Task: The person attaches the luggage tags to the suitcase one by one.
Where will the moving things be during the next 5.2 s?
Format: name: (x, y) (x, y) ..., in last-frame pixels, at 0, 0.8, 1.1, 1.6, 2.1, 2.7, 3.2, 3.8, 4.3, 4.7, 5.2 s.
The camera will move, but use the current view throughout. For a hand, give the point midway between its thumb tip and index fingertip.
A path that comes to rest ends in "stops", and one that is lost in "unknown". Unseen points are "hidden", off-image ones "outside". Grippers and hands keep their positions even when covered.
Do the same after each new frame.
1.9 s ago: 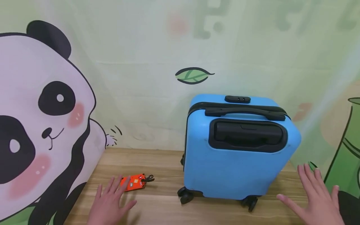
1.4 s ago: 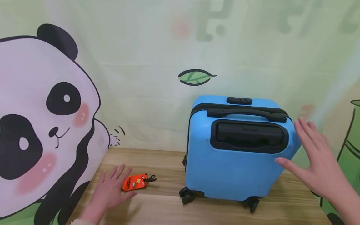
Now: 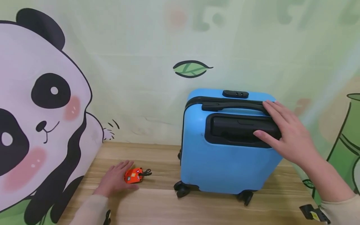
orange luggage tag with black strap: (133, 176) (134, 175) (134, 175) (134, 174) (135, 170) (140, 166) (146, 173) (153, 181) (156, 181) (160, 181) (165, 183)
left hand: (138, 169) (139, 172) (138, 171) (139, 169) (142, 165) (147, 161) (153, 166) (157, 171) (161, 171) (164, 171) (169, 171)

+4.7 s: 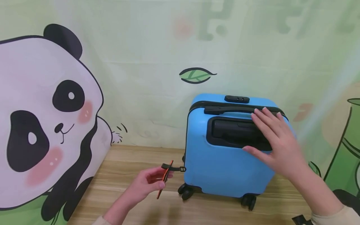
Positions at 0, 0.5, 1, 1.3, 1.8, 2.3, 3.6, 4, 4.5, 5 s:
orange luggage tag with black strap: (165, 179) (170, 181) (173, 180) (174, 181) (176, 182) (179, 183) (183, 176) (184, 176) (186, 176) (188, 170)
left hand: (169, 171) (174, 171) (176, 171) (177, 171) (179, 170) (181, 172) (172, 150) (175, 147) (178, 146) (181, 143)
right hand: (241, 131) (201, 164) (184, 168) (184, 167) (184, 169) (183, 169) (187, 163) (187, 163) (187, 156) (188, 156)

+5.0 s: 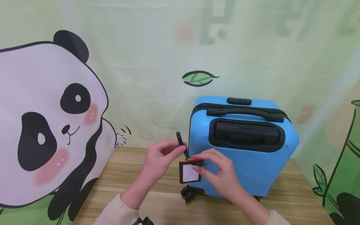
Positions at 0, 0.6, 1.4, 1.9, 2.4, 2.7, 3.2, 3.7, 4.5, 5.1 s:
orange luggage tag with black strap: (190, 171) (199, 166) (232, 152) (242, 152) (246, 154) (247, 154) (250, 150) (245, 145) (243, 144) (240, 143)
left hand: (183, 144) (191, 139) (215, 112) (225, 111) (229, 111) stops
right hand: (191, 157) (200, 151) (234, 136) (242, 134) (247, 135) (248, 136) (248, 133) (239, 129) (240, 131) (242, 132)

